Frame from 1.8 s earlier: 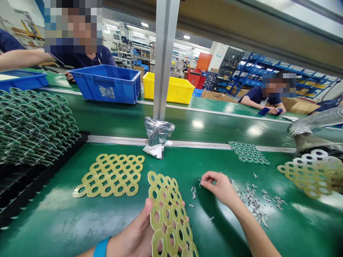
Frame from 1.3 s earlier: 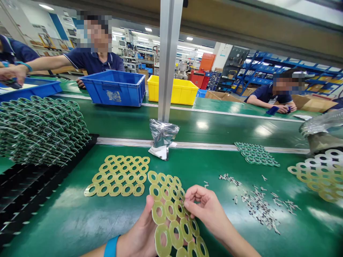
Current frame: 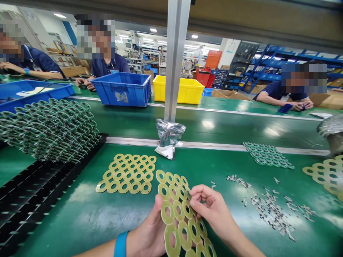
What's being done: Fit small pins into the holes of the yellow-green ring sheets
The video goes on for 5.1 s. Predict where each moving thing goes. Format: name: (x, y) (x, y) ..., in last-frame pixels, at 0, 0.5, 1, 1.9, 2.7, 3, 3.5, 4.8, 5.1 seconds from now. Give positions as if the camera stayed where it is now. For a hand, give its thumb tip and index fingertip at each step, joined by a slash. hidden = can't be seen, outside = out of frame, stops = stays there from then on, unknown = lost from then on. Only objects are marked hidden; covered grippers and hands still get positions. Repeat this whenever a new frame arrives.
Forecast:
small gray pin: (213, 183) (213, 183) (213, 183) (213, 183) (213, 183) (215, 185) (217, 178) (192, 204) (192, 205)
left hand: (161, 195)/(195, 204) (163, 195)/(195, 203) (166, 195)/(194, 199) (166, 195)/(191, 198) (167, 196)/(193, 202) (166, 196)/(193, 202) (160, 187)/(191, 196) (161, 187)/(187, 192) (161, 186)/(189, 193)
right hand: (190, 201)/(190, 196) (189, 201)/(190, 194) (191, 203)/(187, 200) (192, 201)/(190, 205) (220, 174)/(218, 175) (220, 183)/(217, 185) (219, 180)/(219, 184) (193, 208)/(190, 206) (192, 209)/(189, 207)

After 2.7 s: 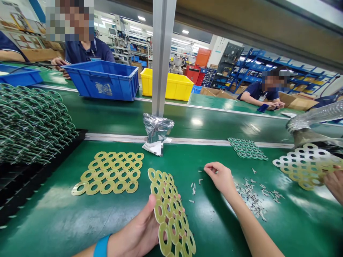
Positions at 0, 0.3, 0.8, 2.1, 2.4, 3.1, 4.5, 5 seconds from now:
yellow-green ring sheet: (170, 213) (170, 212) (167, 208) stops
small gray pin: (201, 179) (201, 179) (203, 172) (178, 200) (178, 200) (177, 199) hidden hidden
left hand: (153, 194)/(180, 197) (153, 194)/(180, 197) (146, 185)/(178, 192) (146, 184)/(174, 188) stops
right hand: (206, 168)/(204, 169) (206, 177)/(204, 179) (206, 174)/(205, 178) (180, 203)/(177, 202) (179, 204)/(176, 202) (180, 203)/(175, 201) (185, 195)/(183, 199) (205, 172)/(200, 171)

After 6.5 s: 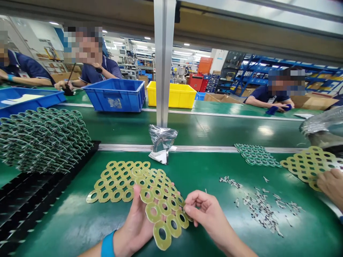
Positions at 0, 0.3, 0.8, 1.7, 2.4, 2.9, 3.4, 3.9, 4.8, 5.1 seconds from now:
yellow-green ring sheet: (162, 201) (162, 202) (161, 202) (161, 202) (162, 202) (162, 202) (163, 202) (163, 203) (173, 219) (172, 220)
left hand: (139, 183)/(171, 185) (139, 184)/(171, 185) (139, 184)/(172, 184) (139, 184)/(173, 187) (141, 184)/(170, 185) (142, 184)/(170, 185) (136, 186)/(168, 186) (138, 186)/(167, 185) (148, 200)/(186, 207) (148, 213)/(188, 217)
right hand: (183, 207)/(186, 207) (182, 208)/(185, 208) (183, 207)/(185, 208) (183, 209)/(184, 204) (185, 210)/(184, 217) (183, 211)/(183, 221) (231, 225)/(225, 225) (220, 196)/(217, 201) (205, 183)/(201, 179) (183, 171)/(182, 171)

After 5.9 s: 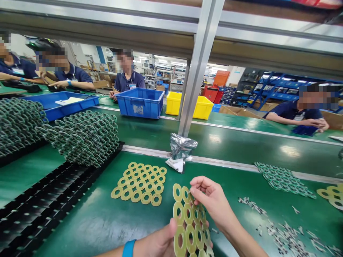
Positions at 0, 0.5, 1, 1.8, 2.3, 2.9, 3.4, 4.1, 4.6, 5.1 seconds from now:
left hand: (173, 219)/(207, 227) (173, 220)/(208, 226) (179, 223)/(204, 216) (183, 222)/(204, 226) (183, 222)/(204, 222) (182, 215)/(203, 217) unknown
right hand: (190, 188)/(191, 186) (190, 186)/(190, 184) (189, 188)/(189, 186) (190, 187)/(188, 186) (189, 189)/(188, 197) (202, 185)/(198, 182) unknown

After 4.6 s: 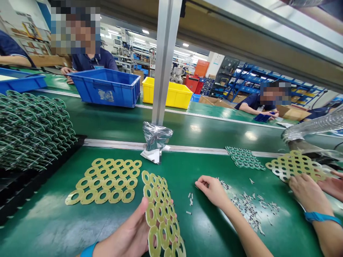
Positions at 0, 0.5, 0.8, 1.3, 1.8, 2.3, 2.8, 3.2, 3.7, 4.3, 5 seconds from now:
small gray pin: hidden hidden (196, 188) (196, 188) (196, 188) (194, 187) (182, 180) (158, 186) (157, 188) stops
left hand: (147, 197)/(173, 202) (146, 198)/(172, 203) (147, 196)/(173, 202) (146, 198)/(174, 205) (146, 198)/(175, 206) (146, 197)/(175, 205) (140, 197)/(176, 206) (139, 203)/(175, 207) stops
right hand: (197, 183)/(197, 189) (198, 187)/(192, 188) (199, 187)/(194, 185) (199, 186)/(194, 183) (199, 186)/(194, 182) (197, 188)/(194, 187) (181, 181)/(184, 180) (156, 190)/(159, 182) stops

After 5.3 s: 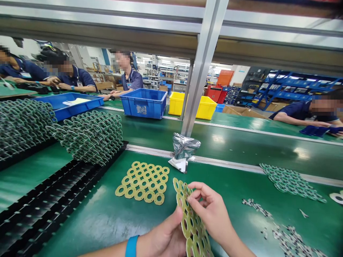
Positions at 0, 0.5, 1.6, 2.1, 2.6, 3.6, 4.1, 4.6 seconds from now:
small gray pin: hidden hidden hidden hidden hidden (225, 200) (222, 194) (192, 197)
left hand: (181, 208)/(206, 209) (181, 206)/(204, 212) (185, 215)/(206, 221) unknown
right hand: (187, 196)/(187, 189) (190, 196)/(189, 202) (190, 189)/(189, 195) (192, 188)/(187, 187) (230, 192)/(226, 190) (229, 201)/(226, 206) (226, 195)/(221, 196) (192, 199)/(191, 193)

